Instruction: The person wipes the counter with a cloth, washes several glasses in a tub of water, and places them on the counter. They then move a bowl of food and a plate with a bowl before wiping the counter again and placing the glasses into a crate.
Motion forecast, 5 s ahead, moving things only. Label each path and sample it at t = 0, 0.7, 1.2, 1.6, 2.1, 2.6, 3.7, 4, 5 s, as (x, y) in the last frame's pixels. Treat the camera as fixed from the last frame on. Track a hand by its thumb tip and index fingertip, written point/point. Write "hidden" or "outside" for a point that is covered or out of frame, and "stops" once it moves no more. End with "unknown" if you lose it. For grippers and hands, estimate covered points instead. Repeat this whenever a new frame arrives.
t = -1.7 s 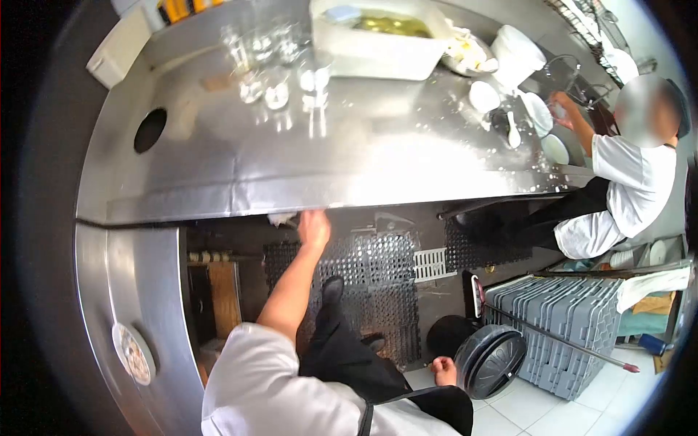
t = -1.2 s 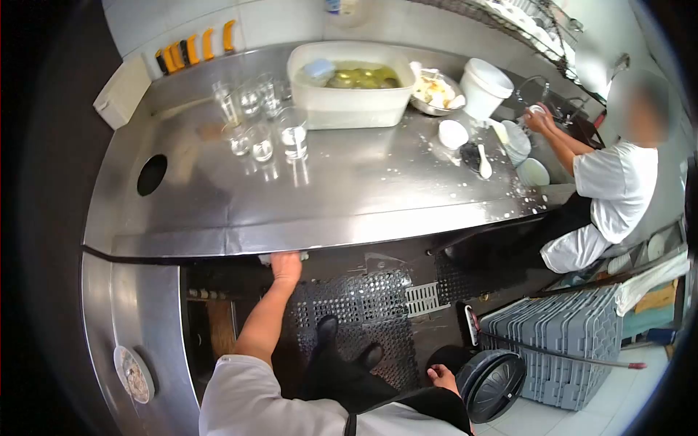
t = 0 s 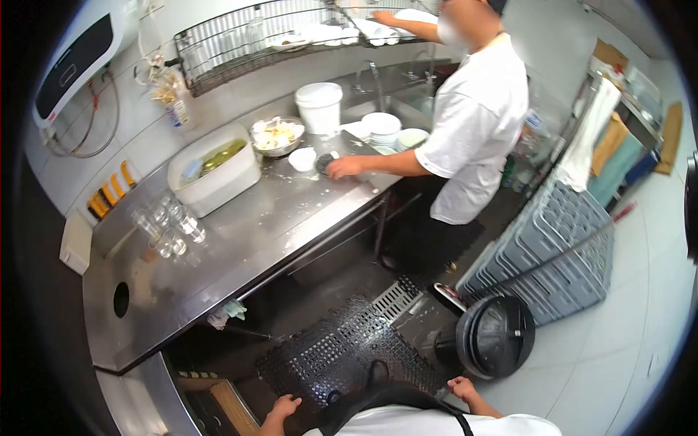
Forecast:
left hand: (301, 399)/(291, 395) (301, 405)/(294, 402) (286, 406)/(280, 399) (292, 423)/(286, 420) (289, 411)/(285, 408) (280, 415)/(273, 409) outside (273, 435)/outside (351, 408)/(331, 402)
right hand: (447, 382)/(449, 384) outside (430, 408)/(437, 398) (435, 422)/(442, 415) outside (449, 431)/(456, 422) (341, 386)/(331, 380) (339, 375)/(328, 364) (446, 399)/(446, 385)

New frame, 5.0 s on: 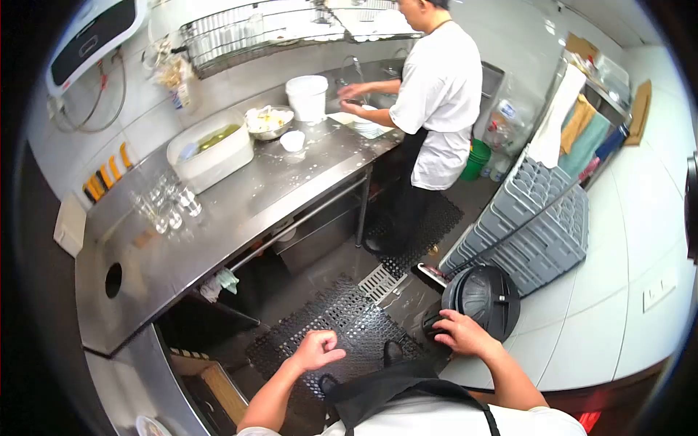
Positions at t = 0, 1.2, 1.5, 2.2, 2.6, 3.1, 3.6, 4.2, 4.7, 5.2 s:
blue scouring sponge: (189, 152) (189, 152) (189, 152) (189, 152) (189, 152) (185, 161) (208, 138) (198, 202) (213, 198) (230, 184)
tall clear glass: (188, 202) (188, 202) (188, 202) (188, 202) (188, 202) (188, 202) (196, 200) (191, 200) (212, 199) (230, 188)
left hand: (345, 354)/(325, 349) (342, 435)/outside (301, 398)/(300, 404) (226, 334)/(226, 333) (213, 241)/(196, 234) (205, 208)/(181, 213) (193, 192)/(193, 196) (184, 191)/(198, 190) (215, 210)/(206, 191) (235, 200)/(220, 183)
right hand: (438, 339)/(437, 325) (376, 315)/(354, 303) (378, 306)/(361, 288) (341, 271)/(339, 253) (187, 150)/(188, 134) (188, 161)/(182, 157) (196, 141)/(203, 140) (192, 206)/(194, 194) (216, 195)/(213, 187) (218, 193)/(225, 183)

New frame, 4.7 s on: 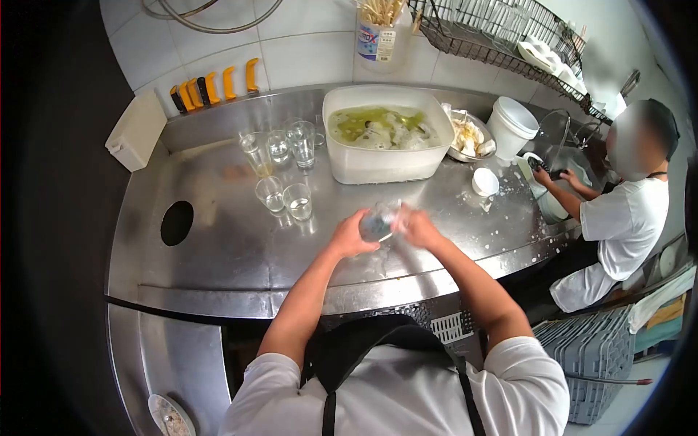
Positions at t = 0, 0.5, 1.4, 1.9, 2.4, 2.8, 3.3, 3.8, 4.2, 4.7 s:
blue scouring sponge: (378, 223) (416, 227) (475, 185) (383, 227) (408, 231) (426, 234) (447, 237) (416, 246) (374, 227) (377, 230)
tall clear glass: (376, 225) (406, 225) (452, 201) (472, 190) stops
short clear glass: (298, 202) (298, 202) (298, 202) (348, 229) (362, 239) (375, 232) (417, 193) stops
short clear glass: (270, 195) (270, 195) (270, 195) (270, 195) (270, 195) (270, 195) (270, 195) (260, 199) (363, 248) (365, 238)
left hand: (378, 247)/(372, 209) (408, 243)/(398, 212) (339, 215)/(295, 220) (338, 212)/(347, 213) (377, 245)/(372, 222) (398, 247)/(389, 213) (387, 226)/(365, 204) (257, 188)/(261, 186) (374, 247)/(373, 229) (385, 246)/(381, 224)
right hand: (389, 229)/(386, 212) (399, 237)/(409, 222) (476, 175)/(479, 175) (376, 234)/(387, 219) (368, 214)/(365, 233) (377, 210)/(385, 227) (467, 231)/(454, 229) (422, 242)/(424, 240) (368, 226)/(379, 218) (365, 230)/(376, 239)

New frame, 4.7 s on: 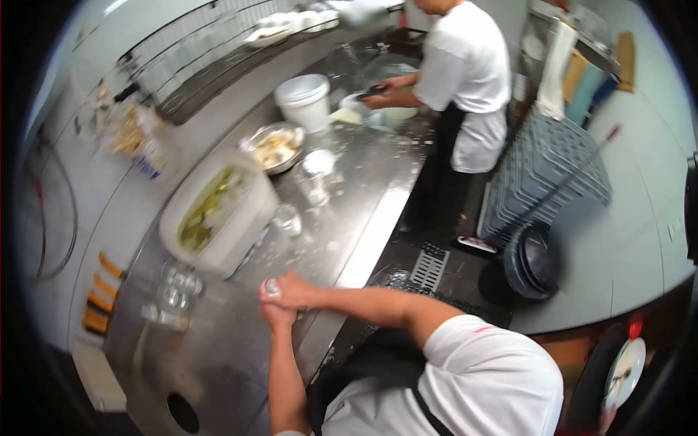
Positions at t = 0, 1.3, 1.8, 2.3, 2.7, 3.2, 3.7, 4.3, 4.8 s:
blue scouring sponge: (272, 288) (286, 295) (275, 293) (272, 305) (200, 214) (205, 329) (255, 326) (244, 323) (193, 219)
short clear glass: (275, 299) (284, 221) stops
tall clear glass: (168, 318) (168, 318) (166, 319) (213, 352) (198, 372) (231, 332) (250, 330) (249, 318) (237, 272)
left hand: (292, 290)/(272, 279) (225, 337)/(201, 337) (176, 308)/(159, 325) (221, 347)/(213, 347) (193, 370)/(199, 368) (213, 328)/(220, 318) (263, 345)/(231, 322) (258, 328)/(229, 314) (249, 289)/(220, 285)
right hand: (262, 298)/(280, 293) (291, 313)/(279, 284) (282, 316)/(268, 290) (286, 316)/(270, 312) (201, 223)/(197, 214) (213, 341)/(204, 328) (236, 315)/(243, 316) (233, 332)/(238, 311) (186, 222)/(198, 204)

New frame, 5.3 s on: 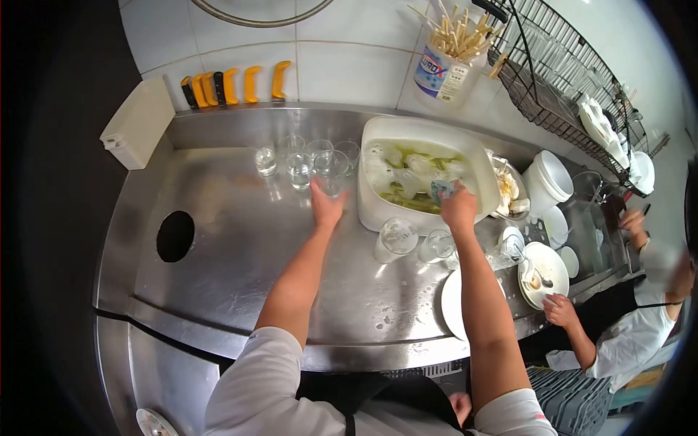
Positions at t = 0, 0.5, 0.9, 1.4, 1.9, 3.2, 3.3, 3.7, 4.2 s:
blue scouring sponge: (443, 192) (429, 203) (288, 240) (290, 294) (310, 287) (432, 196) (430, 202) (411, 187) (301, 284)
tall clear glass: (333, 174) (304, 230) (298, 253) (302, 283) (317, 283) (361, 225) stops
short clear glass: (300, 170) (300, 170) (300, 170) (300, 170) (300, 170) (298, 181) (300, 202) (261, 242) (303, 284)
left hand: (347, 191)/(314, 176) (314, 233)/(312, 226) (287, 241)/(302, 237) (298, 307)/(291, 265) (316, 302)/(307, 265) (319, 186)/(290, 173) (316, 206)/(293, 188) (239, 228)/(253, 229) (303, 309)/(295, 271)
right hand: (440, 193)/(456, 184) (425, 210)/(432, 201) (293, 252)/(285, 235) (287, 297)/(292, 277) (297, 292)/(311, 271) (431, 191)/(445, 190) (427, 202)/(441, 197) (410, 182)/(427, 173) (291, 265)/(315, 274)

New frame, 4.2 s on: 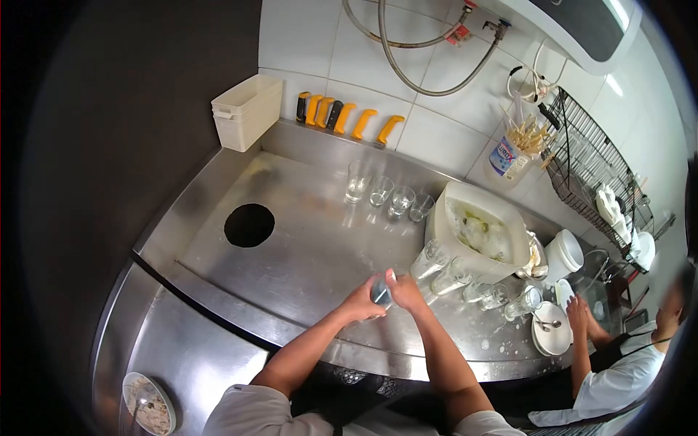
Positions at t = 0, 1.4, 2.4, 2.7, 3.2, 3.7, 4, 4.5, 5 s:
blue scouring sponge: (381, 292) (505, 248) (495, 252) (466, 223) (384, 246) (356, 298) (362, 292) (361, 266) (488, 236)
short clear glass: (378, 294) (411, 287) stops
tall clear glass: (357, 182) (357, 182) (359, 240) (352, 239) (363, 288) (354, 296) (355, 292) (360, 269) (401, 241)
left hand: (382, 311)/(380, 281) (374, 257)/(362, 235) (356, 224)/(360, 227) (334, 215)/(352, 221) (371, 271)/(364, 259) (345, 314)/(362, 287) (359, 301)/(363, 273) (363, 282)/(357, 256) (381, 259)/(387, 239)
right hand: (382, 274)/(391, 288) (505, 240)/(512, 246) (491, 259)/(494, 251) (463, 226)/(467, 215) (390, 238)/(391, 238) (362, 312)/(358, 291) (347, 298)/(347, 284) (354, 262)/(366, 259) (490, 227)/(496, 233)

